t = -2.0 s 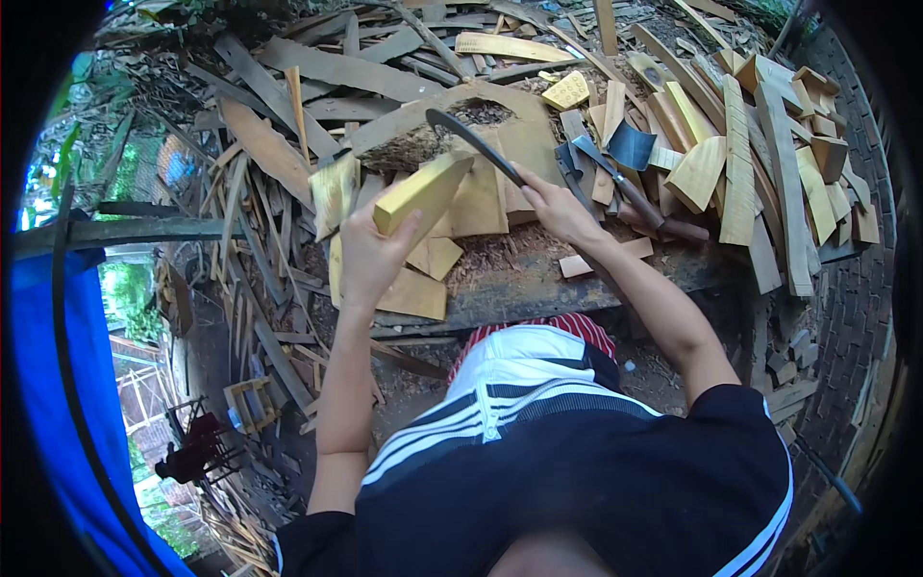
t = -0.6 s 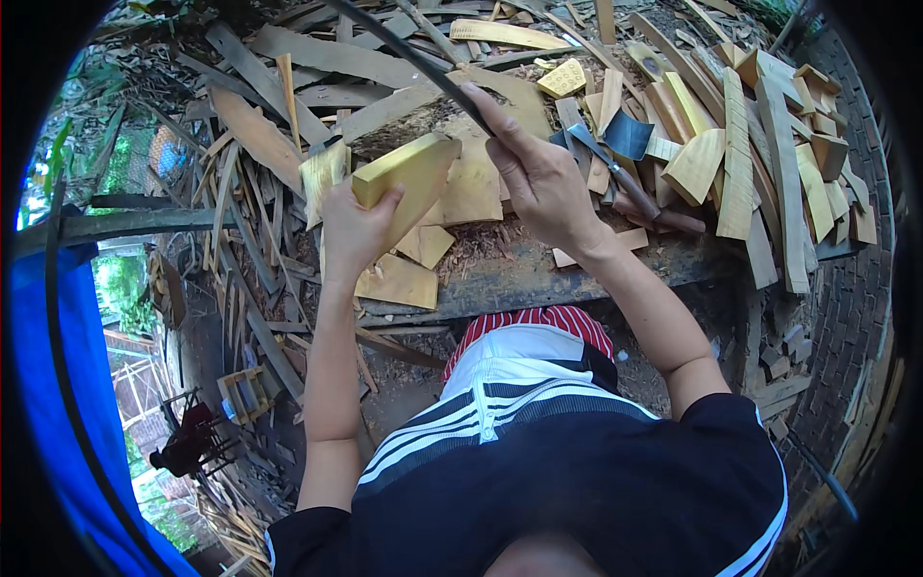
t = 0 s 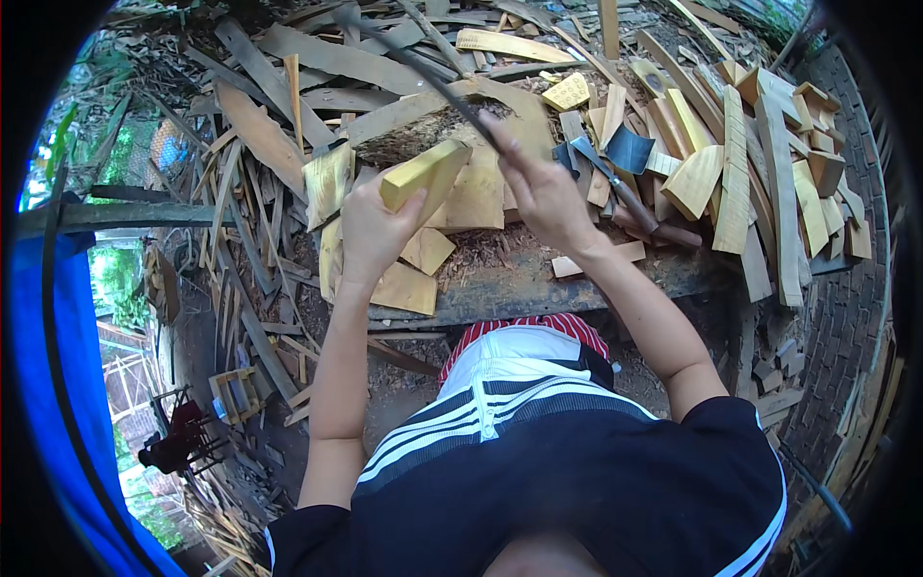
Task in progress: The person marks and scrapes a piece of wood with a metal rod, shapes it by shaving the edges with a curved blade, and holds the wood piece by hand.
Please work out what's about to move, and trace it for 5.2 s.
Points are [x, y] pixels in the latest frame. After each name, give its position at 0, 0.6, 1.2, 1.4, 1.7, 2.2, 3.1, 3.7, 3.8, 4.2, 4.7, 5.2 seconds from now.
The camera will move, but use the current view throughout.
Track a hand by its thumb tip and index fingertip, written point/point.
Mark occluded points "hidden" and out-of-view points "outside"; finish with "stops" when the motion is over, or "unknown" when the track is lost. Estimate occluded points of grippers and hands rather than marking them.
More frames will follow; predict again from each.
curved machete with long handle: [464, 111] [504, 157] [489, 151] [474, 109] [488, 151] [502, 155] [502, 96] [498, 92] [492, 149] [485, 85] [486, 124] [489, 143]
left hand: [420, 193]/[409, 179] [416, 187]/[407, 175] [415, 180]/[408, 168] [412, 184]/[404, 172] [416, 181]/[407, 169] [415, 182]/[407, 170] [417, 183]/[408, 170] [412, 183]/[406, 171] [414, 183]/[408, 172] [404, 184]/[400, 176] stops
right hand: [508, 165]/[496, 118] [527, 184]/[514, 150] [521, 187]/[509, 154] [514, 167]/[504, 122] [518, 186]/[507, 153] [530, 187]/[519, 160] [521, 155]/[512, 113] [522, 149]/[510, 105] [515, 169]/[504, 135] [514, 134]/[502, 85] [513, 157]/[500, 120] [513, 167]/[501, 139]

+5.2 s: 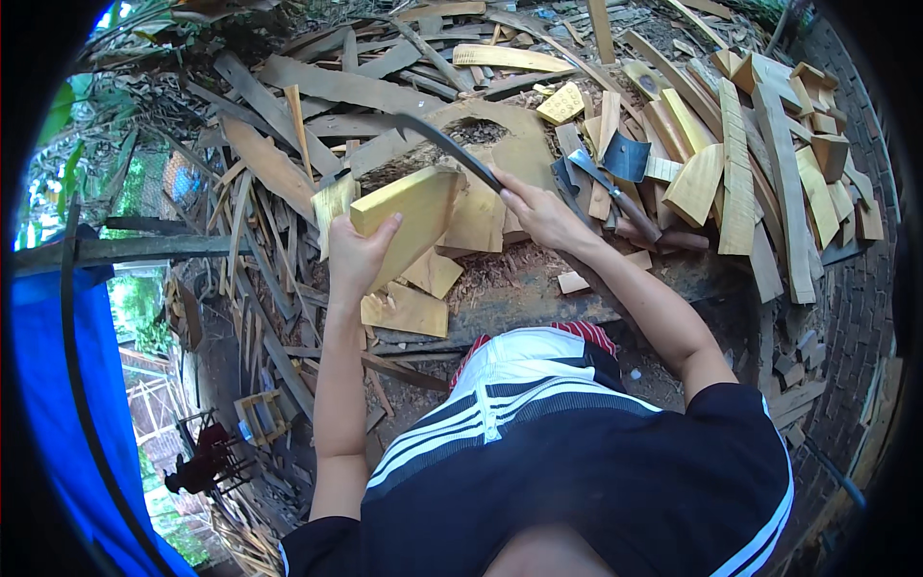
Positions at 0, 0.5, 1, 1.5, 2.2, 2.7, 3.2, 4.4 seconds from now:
curved machete with long handle: [479, 169] [486, 181] [474, 175] [460, 97] [481, 128] [487, 123] [484, 134] [466, 121]
left hand: [398, 216]/[394, 209] [400, 218]/[395, 210] [402, 214]/[396, 205] [402, 218]/[397, 206] [416, 224]/[409, 208] [412, 221]/[404, 207] stops
right hand: [504, 191]/[491, 163] [512, 203]/[501, 179] [501, 198]/[488, 167] [488, 140]/[468, 92] [517, 181]/[504, 140] [513, 176]/[500, 128] [518, 184]/[505, 141] [500, 159]/[484, 121]

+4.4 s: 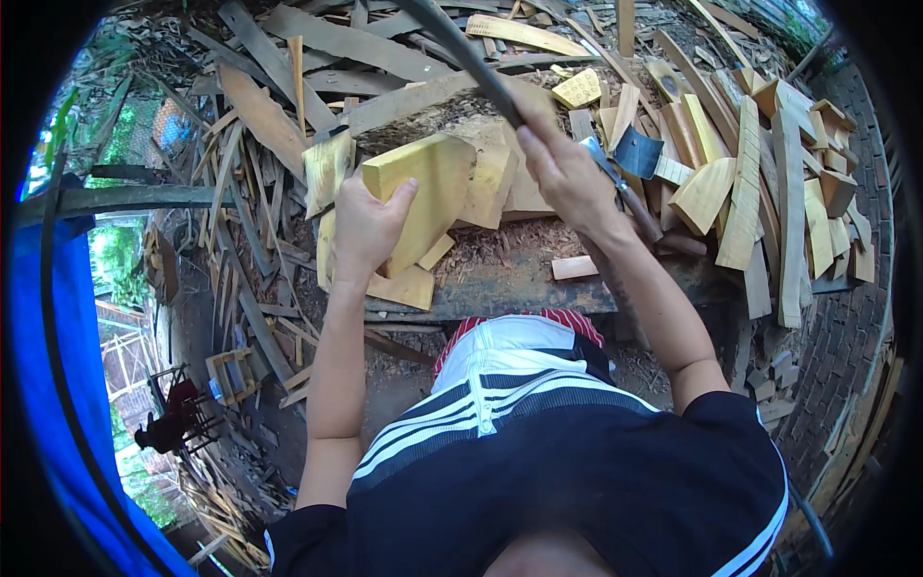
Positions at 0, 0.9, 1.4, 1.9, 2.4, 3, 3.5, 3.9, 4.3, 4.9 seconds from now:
yellow wood block: [423, 189] [425, 177] stops
curved machete with long handle: [495, 92] [506, 161] [508, 107] [532, 96] [517, 107] [505, 134] [524, 149] [500, 162] [513, 107] [496, 116]
right hand: [525, 138]/[513, 95] [534, 187]/[522, 157] [539, 161]/[526, 122] [542, 144]/[530, 93] [540, 157]/[528, 114] [535, 176]/[520, 126] [548, 189]/[539, 154] [534, 195]/[522, 160] [535, 161]/[523, 106] [524, 165]/[510, 119]

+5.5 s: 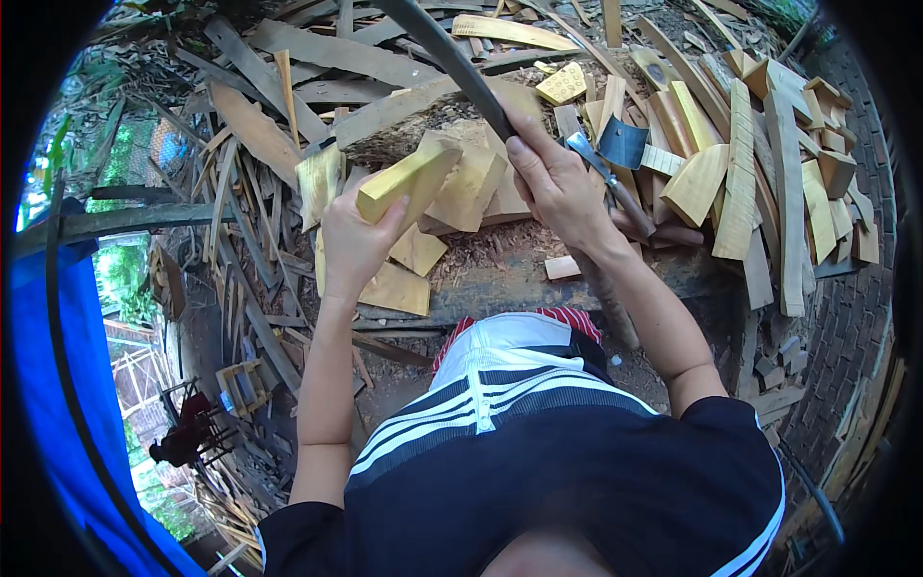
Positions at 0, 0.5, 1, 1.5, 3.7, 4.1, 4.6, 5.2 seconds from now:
yellow wood block: [411, 180] [413, 181] [410, 185] [411, 182] [411, 175] [381, 199] [376, 370] [387, 362]
curved machete with long handle: [490, 110] [476, 149] [489, 159] [478, 156] [495, 168] [523, 142] [545, 182] hidden
left hand: [404, 200]/[394, 179] [407, 199]/[396, 180] [402, 197]/[394, 181] [405, 196]/[396, 181] [401, 190]/[393, 175] [369, 200]/[358, 194] [370, 391]/[364, 387] [380, 377]/[375, 368]
right hand: [516, 151]/[499, 112] [502, 176]/[487, 149] [513, 180]/[500, 156] [507, 182]/[495, 158] [519, 190]/[508, 160] [538, 171]/[527, 146] [522, 144]/[513, 131] [450, 201]/[433, 172]

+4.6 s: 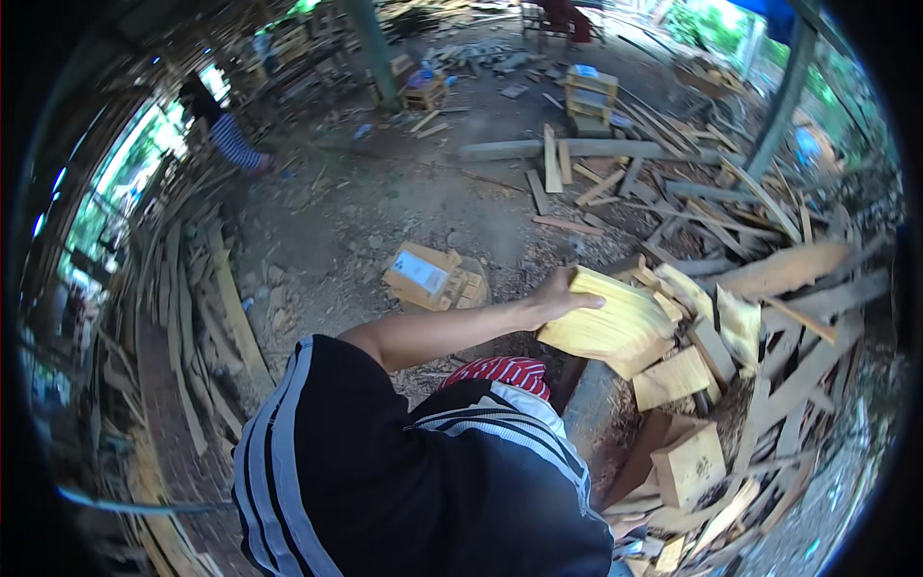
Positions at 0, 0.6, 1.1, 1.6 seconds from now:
yellow wood block: [610, 320] [617, 344] [550, 309] [528, 264]
left hand: [599, 306]/[596, 291] [611, 331]/[613, 321] [523, 281]/[537, 276] [193, 201]/[201, 219]
right hand: [669, 509]/[678, 504] [689, 468]/[709, 458] [599, 345]/[607, 327] [561, 274]/[565, 266]

